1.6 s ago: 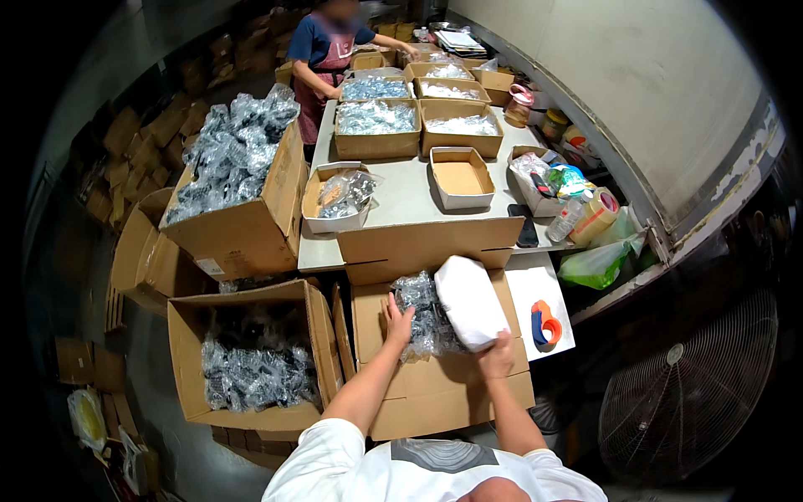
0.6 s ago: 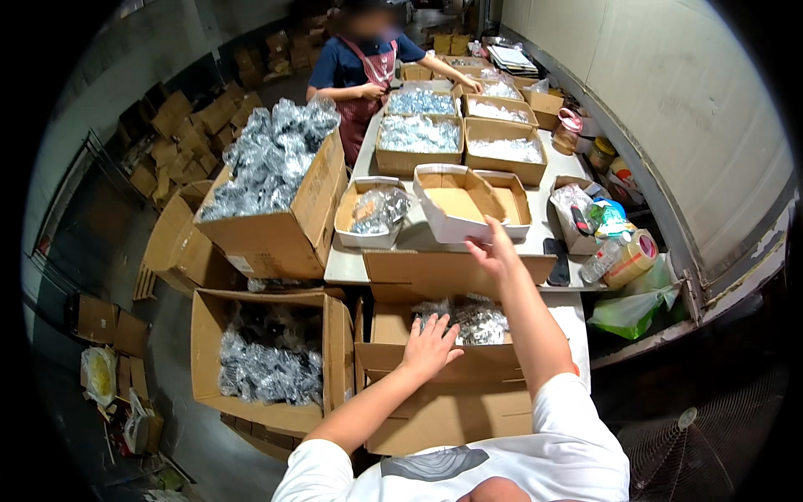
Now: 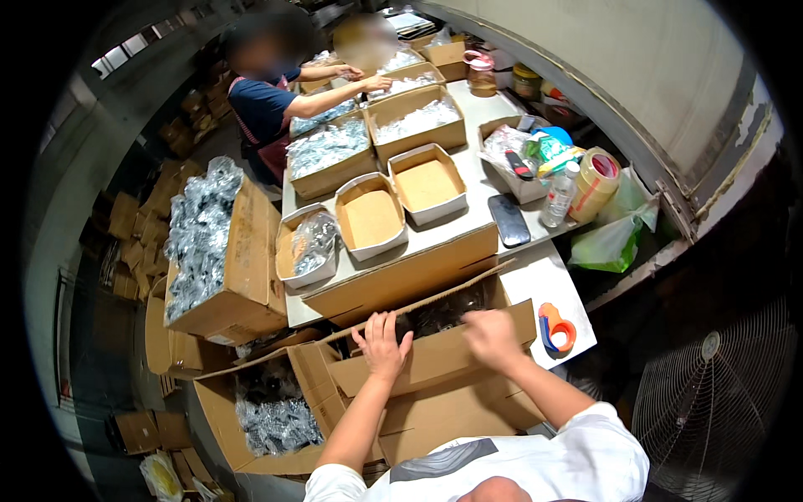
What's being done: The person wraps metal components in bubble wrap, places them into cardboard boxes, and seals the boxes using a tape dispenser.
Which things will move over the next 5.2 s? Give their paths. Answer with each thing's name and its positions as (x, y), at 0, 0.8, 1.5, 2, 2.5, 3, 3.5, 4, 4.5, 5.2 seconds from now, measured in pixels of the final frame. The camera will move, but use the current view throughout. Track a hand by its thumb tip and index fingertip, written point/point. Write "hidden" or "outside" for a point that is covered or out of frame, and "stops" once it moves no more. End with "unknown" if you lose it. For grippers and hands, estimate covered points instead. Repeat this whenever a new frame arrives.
blue and orange tape dispenser: (555, 329) (432, 358) (449, 381) (445, 378) (462, 397) (446, 326) (466, 380) (466, 380) (466, 380) (402, 372)
fold-up cardboard box: (433, 336) (433, 337) (436, 339) (429, 342) (425, 335) (419, 336) (403, 357) (425, 386) (423, 389) (433, 375)
left hand: (409, 334)/(392, 314) (411, 316)/(428, 327) (417, 295)/(409, 299) (439, 393)/(428, 346) (441, 386)/(436, 338) (446, 377)/(438, 354) (401, 373)/(411, 373) (401, 402)/(367, 408) (404, 377)/(365, 375) (401, 378)/(399, 379)
right hand: (469, 335)/(470, 318) (435, 382)/(447, 357) (446, 406)/(462, 383) (446, 397)/(452, 369) (463, 401)/(469, 383) (444, 357)/(435, 346) (373, 328)/(378, 312) (388, 346)/(375, 340) (370, 348)/(393, 338) (420, 398)/(407, 374)

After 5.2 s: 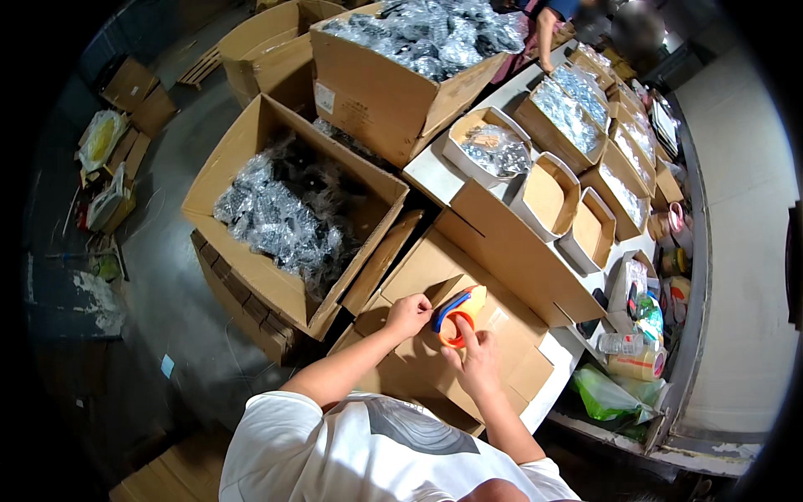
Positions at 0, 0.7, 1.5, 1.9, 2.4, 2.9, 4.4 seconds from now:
blue and orange tape dispenser: (457, 315) (448, 317) (456, 334) (506, 382) (490, 373) (490, 373) (529, 394)
fold-up cardboard box: (477, 345) (467, 349) (484, 358) (492, 358) (517, 396) (496, 382) (490, 387)
left hand: (431, 310)/(428, 309) (427, 288)/(436, 293) (438, 310)/(432, 307) (454, 277)/(457, 265) (520, 354)/(513, 352) (513, 345)/(506, 343) (487, 365)/(487, 363)
right hand: (448, 349)/(464, 323) (452, 346)/(468, 326) (469, 358)/(462, 327) (510, 400)/(521, 369) (530, 386)/(515, 374) (481, 394)/(477, 386) (538, 396)/(537, 399)

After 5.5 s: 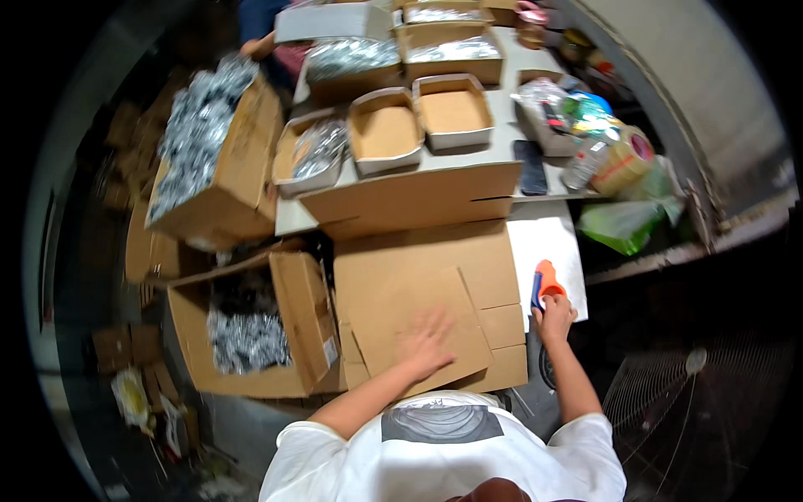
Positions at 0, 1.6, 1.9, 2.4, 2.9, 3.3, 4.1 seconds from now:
bunch of bubble-wrapped metal parts: hidden hidden hidden hidden hidden (308, 327) (284, 308)
left hand: (455, 356)/(448, 320) outside outside (298, 462)/(299, 451) (288, 340)/(283, 324) (306, 337)/(311, 322) (266, 307)/(271, 308)
right hand: (536, 312)/(546, 301) outside outside (401, 373)/(401, 366) (373, 355)/(374, 346) (304, 316)/(304, 314) (279, 303)/(290, 291)

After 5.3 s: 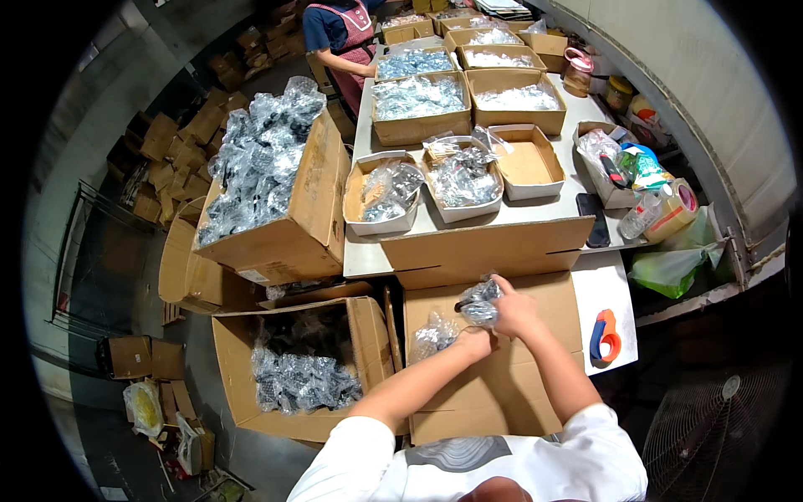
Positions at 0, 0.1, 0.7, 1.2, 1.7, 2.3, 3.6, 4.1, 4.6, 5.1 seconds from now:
white cardboard tray: (462, 179) (462, 179) (462, 179) (462, 179) (462, 179) (462, 179) (570, 271) (505, 309) (565, 297) (496, 162)
fold-up cardboard box: (496, 364) (496, 364) (496, 364) (496, 364) (496, 364) (496, 364) (496, 364) (496, 364) (483, 371) (483, 353)
bubble-wrapped metal part: hidden hidden hidden (325, 375) (318, 362) (442, 326) (447, 328) (456, 334) (459, 343) (459, 343)
bunch of bagged hardware: (462, 173) (462, 173) (462, 173) (462, 173) (462, 173) (462, 173) (573, 274) (538, 300) (508, 319) (508, 319)
left hand: (492, 346)/(487, 345) (501, 338)/(497, 335) (315, 335)/(311, 331) (351, 384)/(349, 375) (302, 362)/(304, 358) (451, 348)/(445, 337) (452, 353)/(462, 330) (472, 349)/(449, 307) (487, 434)/(506, 423) (481, 390)/(478, 385)
right hand: (500, 322)/(498, 310) (523, 328)/(519, 317) (484, 339)/(474, 345) (484, 358)/(487, 339) (495, 379)/(508, 361) (478, 200)/(477, 198) (593, 342)/(581, 318) (505, 370)/(516, 351) (556, 354)/(593, 339) (530, 201)/(549, 202)

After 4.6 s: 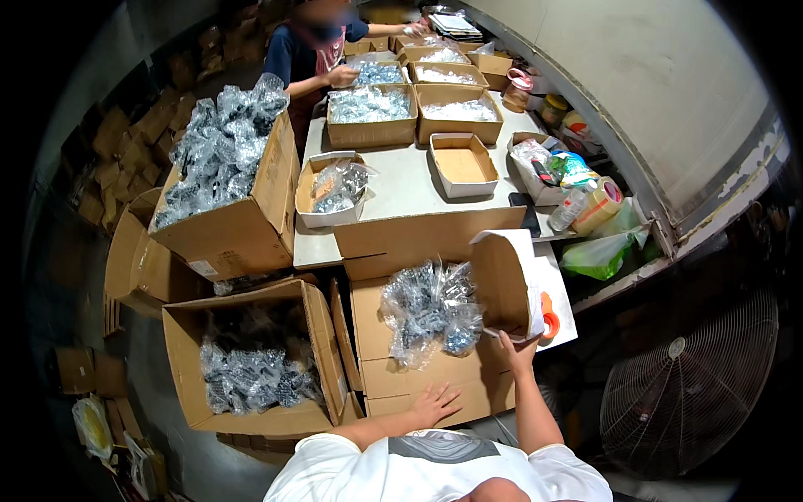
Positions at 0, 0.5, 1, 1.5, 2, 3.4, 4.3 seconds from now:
blue and orange tape dispenser: (548, 320) (548, 320) (548, 320) (550, 302) (456, 308) (469, 327) (470, 370)
white cardboard tray: (507, 284) (445, 163) (405, 171) stops
fold-up cardboard box: (433, 358) (433, 336) (438, 297) (438, 307) (444, 297) (442, 320) (442, 301)
left hand: (443, 419)/(461, 406) (435, 369)/(432, 366) (425, 314)/(419, 285) (426, 313)/(424, 300) (435, 272)/(444, 286) (446, 374)/(446, 331) (450, 352)/(449, 300)
right hand: (503, 333)/(537, 319) (476, 193)/(491, 197) (435, 309)/(439, 272) (534, 319)/(544, 315) (446, 334)/(466, 316) (467, 341)/(477, 319) (471, 372)/(476, 354)

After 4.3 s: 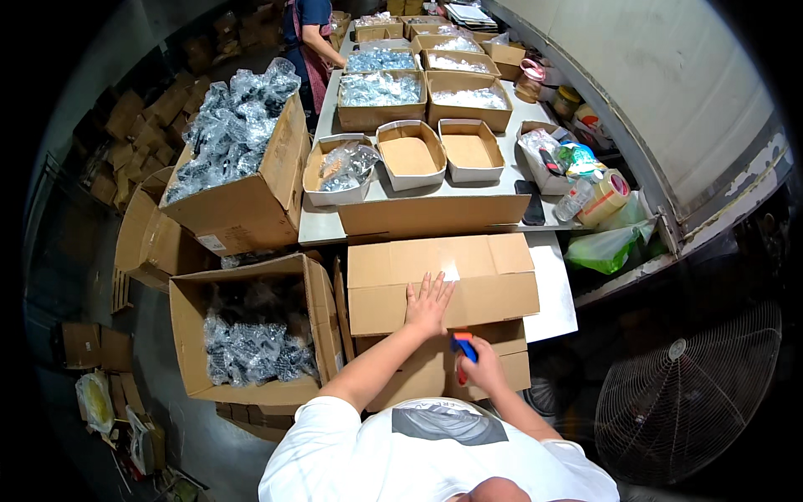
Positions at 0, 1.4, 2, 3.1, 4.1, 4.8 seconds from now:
blue and orange tape dispenser: (464, 354) (474, 312) (474, 312) (444, 318) (491, 324) (491, 324)
fold-up cardboard box: (442, 284) (433, 326) (436, 327) (454, 317) (460, 318) (464, 330)
left hand: (446, 335)/(448, 282) (380, 353)/(360, 366) (406, 316)/(366, 308) (384, 316)/(392, 321) (397, 270)/(393, 283) (483, 292)/(462, 287)
right hand: (465, 356)/(472, 339) (386, 280)/(378, 270) (373, 280)/(389, 275) (465, 325)/(437, 305) (521, 292)/(540, 277) (505, 350)/(505, 338)

